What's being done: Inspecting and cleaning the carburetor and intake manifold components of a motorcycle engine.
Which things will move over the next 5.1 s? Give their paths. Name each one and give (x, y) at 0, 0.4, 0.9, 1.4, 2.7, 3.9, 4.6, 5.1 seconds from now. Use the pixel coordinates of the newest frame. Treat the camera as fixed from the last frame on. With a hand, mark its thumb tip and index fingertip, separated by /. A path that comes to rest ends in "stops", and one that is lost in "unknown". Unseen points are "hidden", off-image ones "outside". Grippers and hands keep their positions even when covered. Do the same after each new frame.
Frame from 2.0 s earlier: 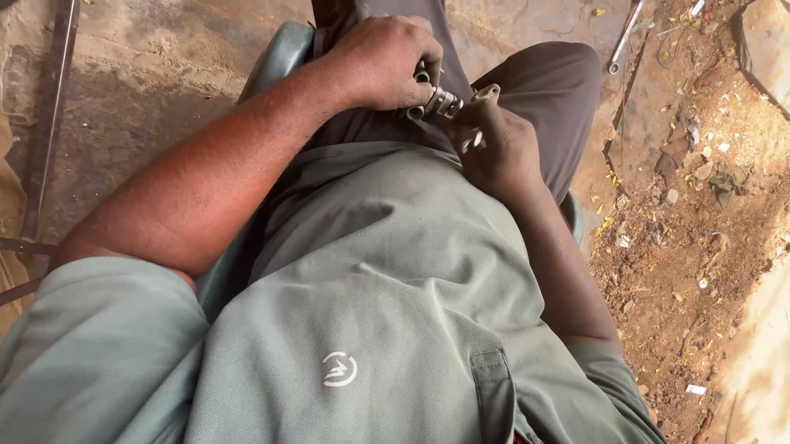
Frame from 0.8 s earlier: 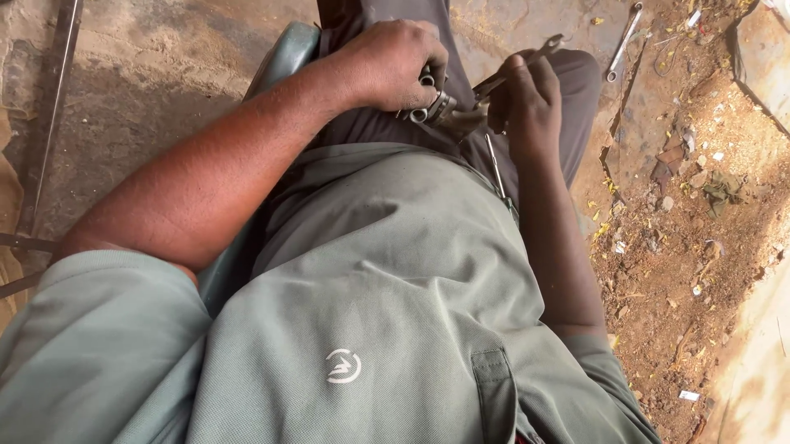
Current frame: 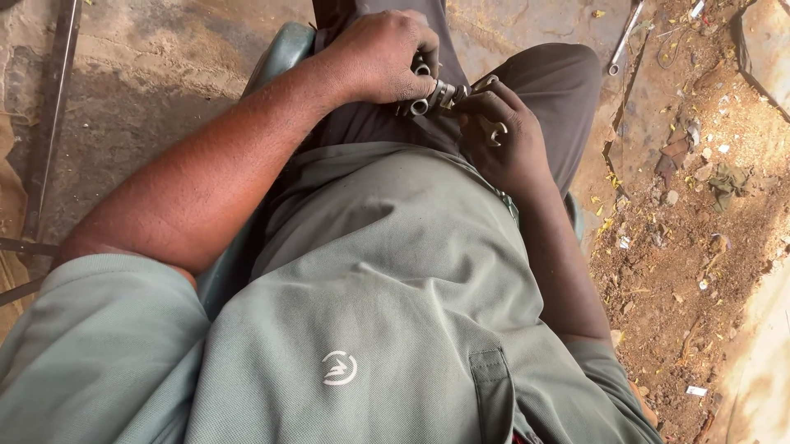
metal carburetor with intake manifold: (434, 96) (432, 102) (432, 106) (436, 95) (356, 89) (436, 16) outside (418, 3)
small open-end wrench: (490, 123) (502, 92) (487, 63) (548, 57) (393, 8) (489, 54) (465, 8) (460, 29)
left hand: (429, 84)/(421, 73) (428, 96)/(427, 76) (428, 99)/(433, 79) (420, 81)/(412, 69) (403, 87)/(397, 65) (443, 32)/(415, 9) (416, 4)/outside (422, 16)/outside
right hand: (460, 114)/(458, 108) (465, 89)/(459, 99) (474, 58)/(458, 88) (537, 48)/(521, 68) (388, 103)/(376, 58) (489, 60)/(492, 54) (473, 35)/(467, 12) (465, 49)/(463, 26)

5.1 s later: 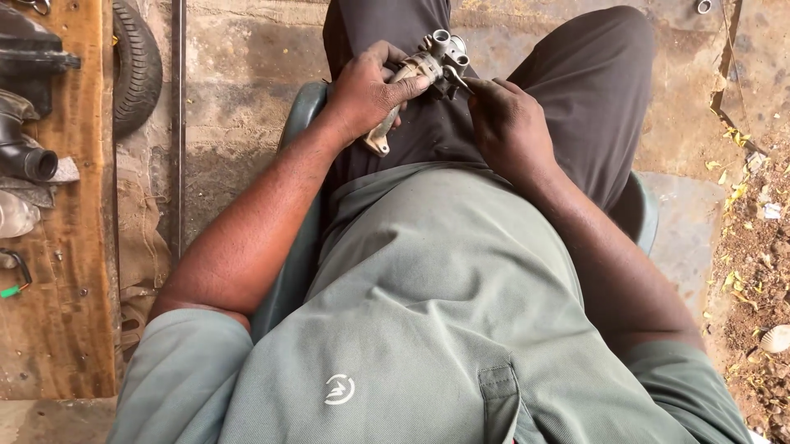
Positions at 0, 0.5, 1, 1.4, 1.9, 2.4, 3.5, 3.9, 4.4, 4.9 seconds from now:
metal carburetor with intake manifold: (423, 69) (428, 76) (425, 74) (424, 67) (421, 76) (419, 76) (428, 118) (426, 123) (430, 112) (421, 115)
small open-end wrench: (464, 85) (463, 96) (462, 86) (474, 91) (476, 104) (483, 70) (456, 76) (448, 78) (451, 68) (441, 74)
left hand: (428, 81)/(407, 64) (430, 92)/(409, 71) (427, 88)/(408, 69) (424, 90)/(408, 66) (401, 105)/(399, 75) (403, 105)/(397, 65) (398, 131)/(387, 119) (395, 133)/(384, 124) (400, 139)/(390, 117) (404, 134)/(386, 116)
right hand: (473, 102)/(467, 81) (464, 112)/(460, 87) (468, 92)/(463, 82) (461, 98)/(459, 75) (441, 94)/(447, 84) (444, 66)/(449, 68) (418, 73)/(436, 86) (407, 78)/(429, 89) (448, 55)/(445, 75) (408, 75)/(415, 85)

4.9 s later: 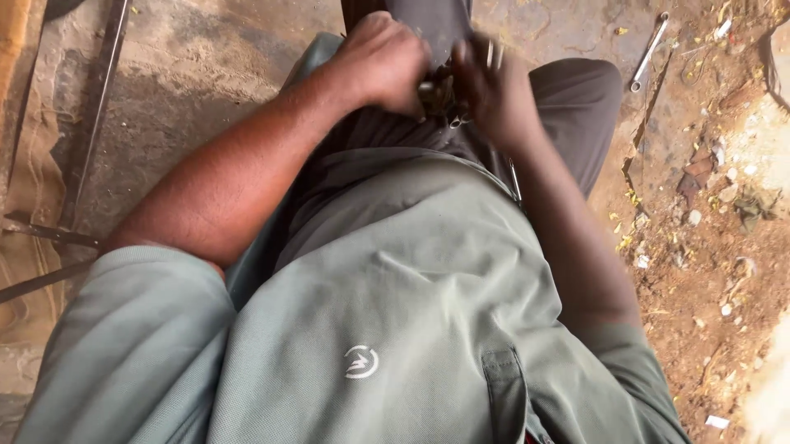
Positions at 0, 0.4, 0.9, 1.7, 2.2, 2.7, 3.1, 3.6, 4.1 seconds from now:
metal carburetor with intake manifold: (439, 96) (448, 92) (449, 98) (443, 95) (445, 97) (407, 92) (416, 50) (402, 69) (412, 82)
small open-end wrench: (486, 57) (496, 31) (481, 31) (491, 56) (489, 15) (471, 65) (461, 86) (497, 69) (470, 90)
left hand: (417, 110)/(405, 87) (416, 119)/(404, 88) (413, 120)/(400, 90) (411, 117)/(404, 91) (397, 100)/(392, 89) (369, 55)/(392, 58) (405, 30)/outside outside/(433, 24) (459, 23)/(454, 34)
right hand: (457, 46)/(454, 60) (485, 19)/(474, 47) (472, 6)/(466, 40) (466, 55)/(464, 72) (457, 28)/(455, 42) (455, 61)/(455, 55) (430, 90)/(447, 83) (479, 75)/(474, 62) (448, 96)/(442, 67)

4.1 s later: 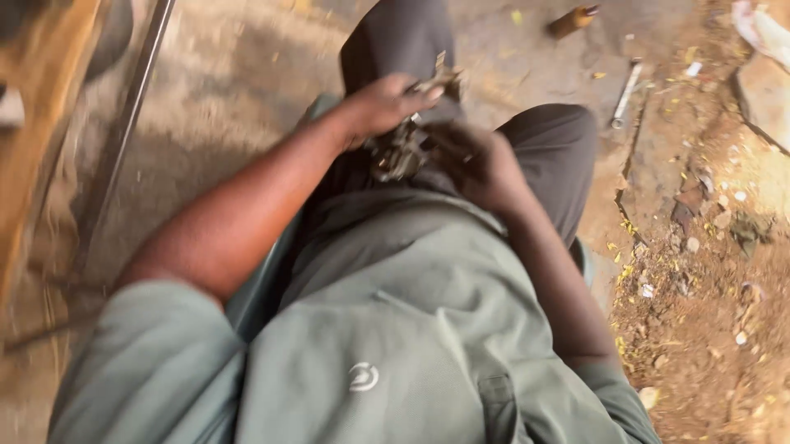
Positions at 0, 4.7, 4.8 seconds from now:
metal carburetor with intake manifold: (404, 142) (444, 70) (428, 76)
small open-end wrench: (454, 148) (443, 111) (424, 117)
left hand: (441, 93)/(438, 101) (460, 32)/(443, 33) (452, 32)/(440, 39)
right hand: (436, 154)/(429, 129) (432, 105)/(431, 91) (413, 113)/(417, 97)

